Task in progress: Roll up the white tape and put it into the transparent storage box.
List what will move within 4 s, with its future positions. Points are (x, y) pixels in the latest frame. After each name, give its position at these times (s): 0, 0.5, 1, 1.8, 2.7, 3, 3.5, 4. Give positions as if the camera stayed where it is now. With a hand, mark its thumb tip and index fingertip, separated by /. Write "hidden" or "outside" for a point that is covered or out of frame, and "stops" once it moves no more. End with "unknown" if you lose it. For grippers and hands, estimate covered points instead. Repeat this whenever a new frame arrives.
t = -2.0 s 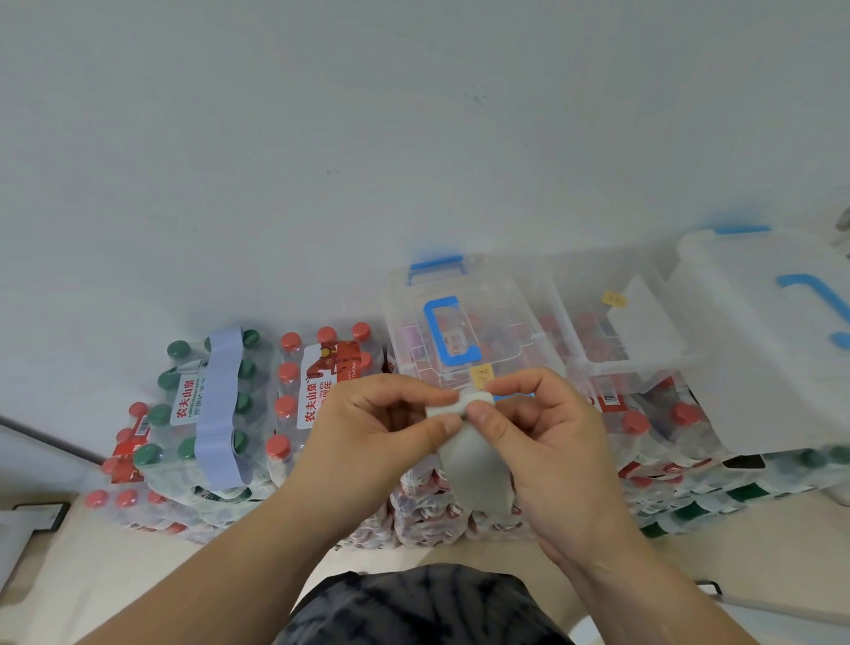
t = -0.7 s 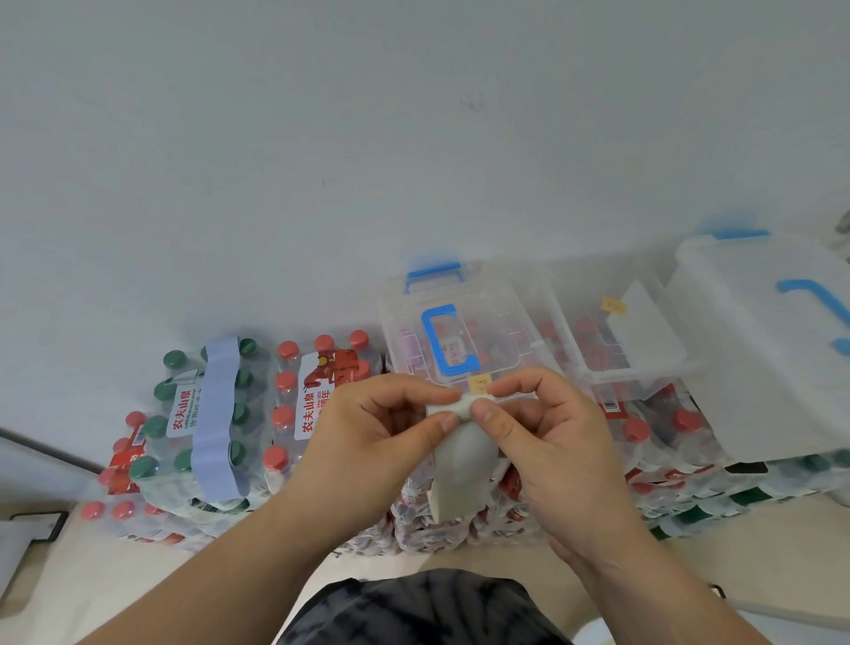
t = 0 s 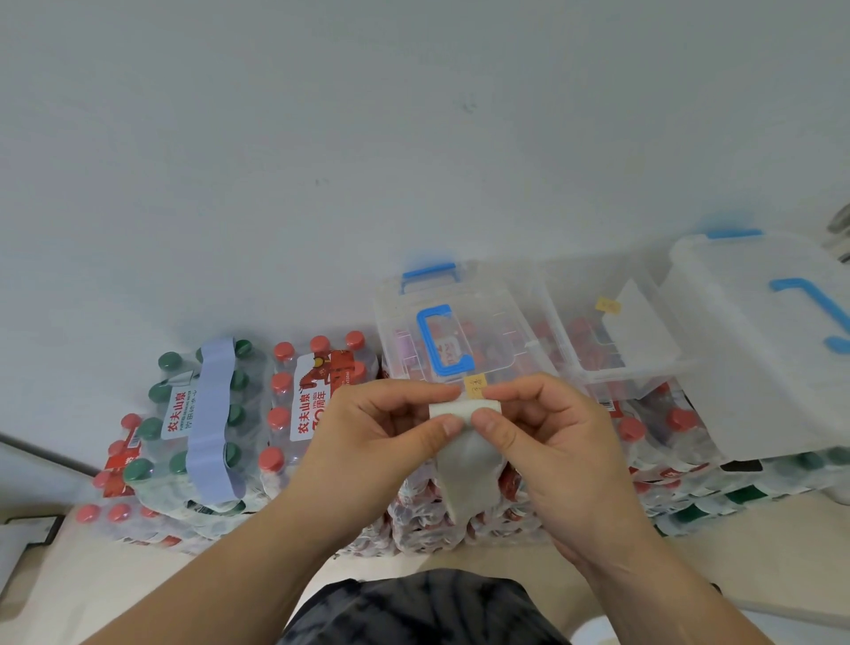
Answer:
white tape: (466, 438) (470, 438) (473, 436) (477, 424) (468, 419) (475, 424) (478, 426) (484, 422)
left hand: (455, 420)/(462, 390) (457, 424)/(464, 391) (458, 421)/(464, 388) (469, 397)/(474, 373) (457, 393)/(467, 370) (463, 411)/(471, 373) (463, 411)/(466, 377) (473, 422)/(471, 389)
right hand: (479, 416)/(477, 397) (481, 420)/(483, 397) (491, 417)/(484, 386) (500, 403)/(506, 404) (499, 398)/(509, 370) (496, 404)/(496, 390) (500, 397)/(499, 370) (502, 394)/(499, 370)

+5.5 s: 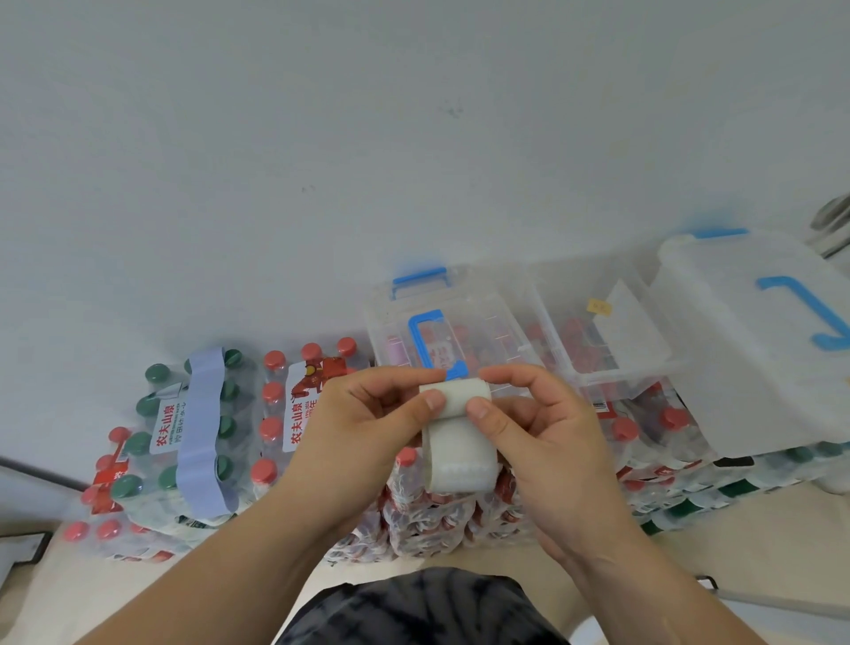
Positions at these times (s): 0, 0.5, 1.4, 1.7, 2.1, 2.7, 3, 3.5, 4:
white tape: (460, 424) (464, 428) (450, 439) (443, 429) (445, 432) (450, 424) (453, 421) (432, 381) (412, 364)
left hand: (439, 395)/(448, 373) (448, 413)/(450, 383) (436, 410)/(439, 388) (428, 405)/(437, 384) (434, 416)/(437, 392) (433, 409)/(443, 400) (439, 418)/(452, 395) (423, 381)/(428, 359) (410, 371)/(436, 338)
right hand: (469, 403)/(477, 378) (481, 401)/(478, 404) (474, 411)/(475, 416) (466, 417)/(469, 417) (470, 404)/(472, 403) (474, 411)/(475, 390) (475, 419)/(473, 390) (459, 380)/(461, 369) (431, 361)/(462, 349)

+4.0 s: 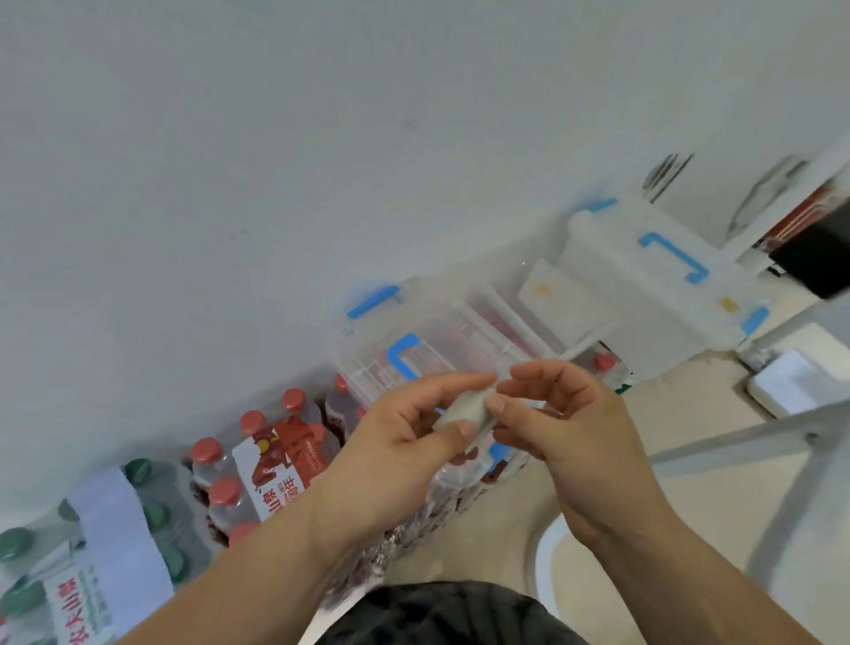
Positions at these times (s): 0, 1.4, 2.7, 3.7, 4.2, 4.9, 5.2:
white tape: (467, 412) (559, 321) (552, 327) (554, 326) (562, 313) (553, 308) (556, 315)
transparent box lid with yellow sticker: (542, 295) (542, 295) (546, 293) (552, 292) (556, 289) (563, 283) (563, 284)
left hand: (469, 420)/(493, 379) (564, 352)/(570, 334) (551, 369)/(547, 350) (551, 357)/(539, 347) (556, 338)/(546, 335) (554, 342)/(551, 333) (565, 345)/(554, 338)
right hand: (489, 402)/(507, 378) (577, 361)/(570, 361) (566, 356)/(549, 361) (570, 351)/(562, 359) (570, 350)/(555, 361) (575, 341)/(550, 356) (575, 343)/(554, 357)

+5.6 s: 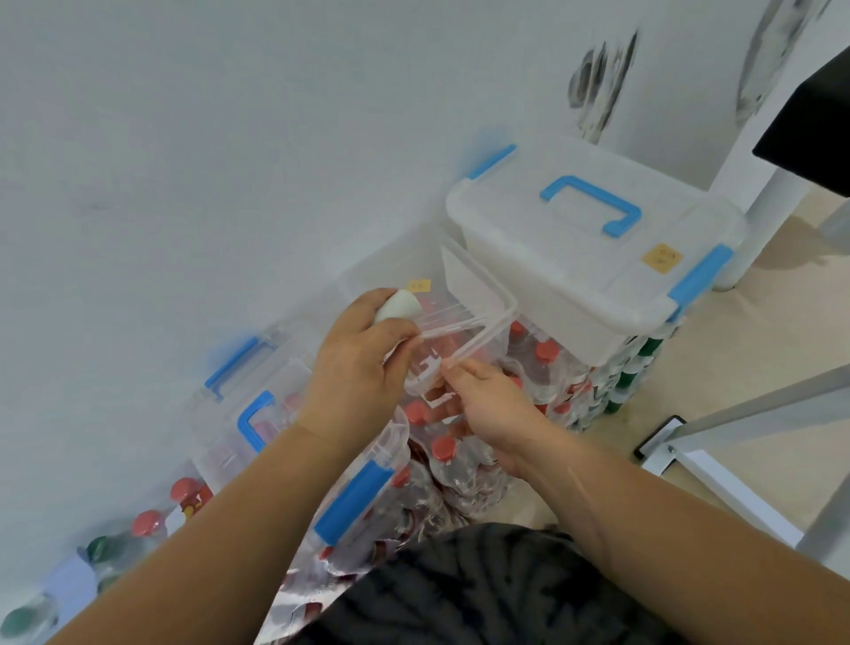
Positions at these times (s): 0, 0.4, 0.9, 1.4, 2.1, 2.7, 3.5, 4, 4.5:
white tape: (397, 309) (376, 275) (301, 262) (294, 288) (260, 466) (261, 432) (385, 329) (393, 321) (388, 351)
transparent box lid with yellow sticker: (418, 286) (409, 267) (362, 256) (344, 274) (274, 413) stops
left hand: (413, 339)/(411, 333) (401, 308)/(399, 302) (333, 288)/(336, 285) (325, 322)/(323, 315) (255, 529)/(255, 505) (226, 480)/(234, 460) (393, 338)/(378, 293) (376, 346)/(331, 304) (383, 354)/(328, 302)
right hand: (447, 360)/(431, 382) (458, 363)/(444, 387) (457, 371)/(439, 388) (452, 372)/(447, 406) (338, 413)/(360, 376) (329, 435)/(348, 404) (370, 324)/(388, 309) (379, 309)/(394, 287) (372, 344)/(389, 335)

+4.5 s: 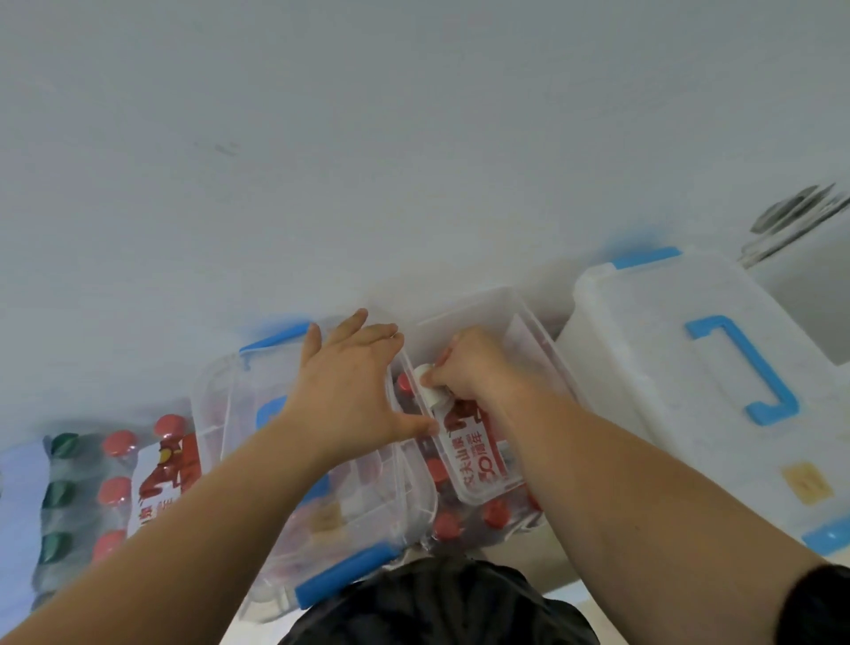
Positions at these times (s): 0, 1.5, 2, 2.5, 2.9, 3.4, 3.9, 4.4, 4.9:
white tape: (429, 383) hidden hidden hidden (442, 395) stops
transparent box lid with yellow sticker: (305, 446) (279, 450) (277, 465) (434, 406) (489, 379) (497, 378) (494, 388) stops
left hand: (441, 420)/(403, 325) (228, 551)/(233, 412) (223, 628)/(242, 417) (396, 513)/(392, 372) (472, 469)/(453, 353) (493, 460)/(482, 363) (465, 471)/(447, 335) (465, 473)/(444, 319) (464, 479)/(451, 327)
right hand: (421, 377)/(441, 375) (336, 434)/(372, 396) (328, 442)/(377, 399) (444, 406)/(500, 349) (480, 376)/(520, 339) (495, 372)/(522, 333) (493, 386)/(527, 343) (473, 364)/(513, 304) (465, 376)/(514, 314)

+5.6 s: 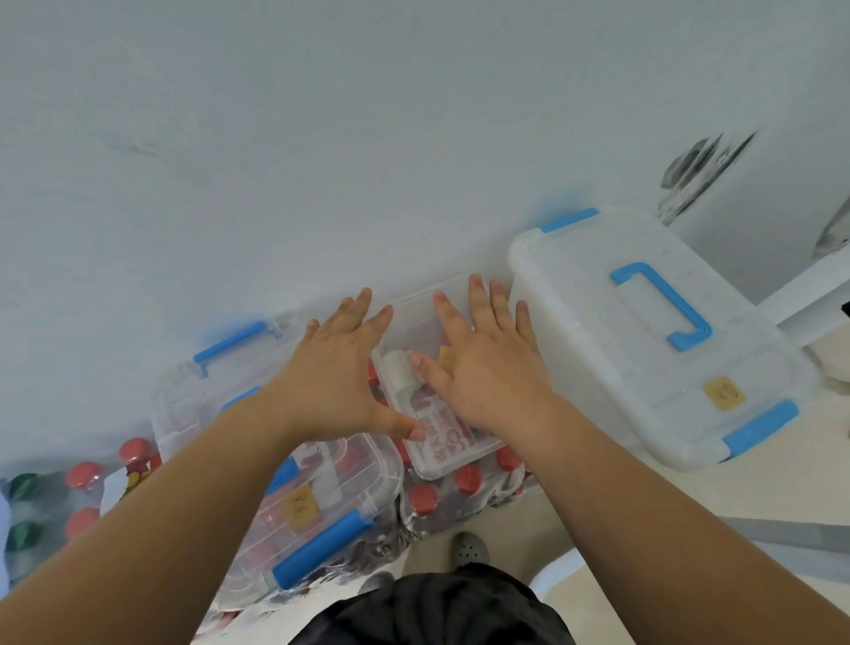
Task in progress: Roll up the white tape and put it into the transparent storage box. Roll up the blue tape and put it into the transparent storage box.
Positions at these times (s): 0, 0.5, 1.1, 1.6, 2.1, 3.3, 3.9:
left hand: (428, 429)/(391, 299) (189, 456)/(133, 352) outside outside outside outside outside
right hand: (415, 348)/(442, 286) (162, 417)/(199, 333) outside outside outside outside outside

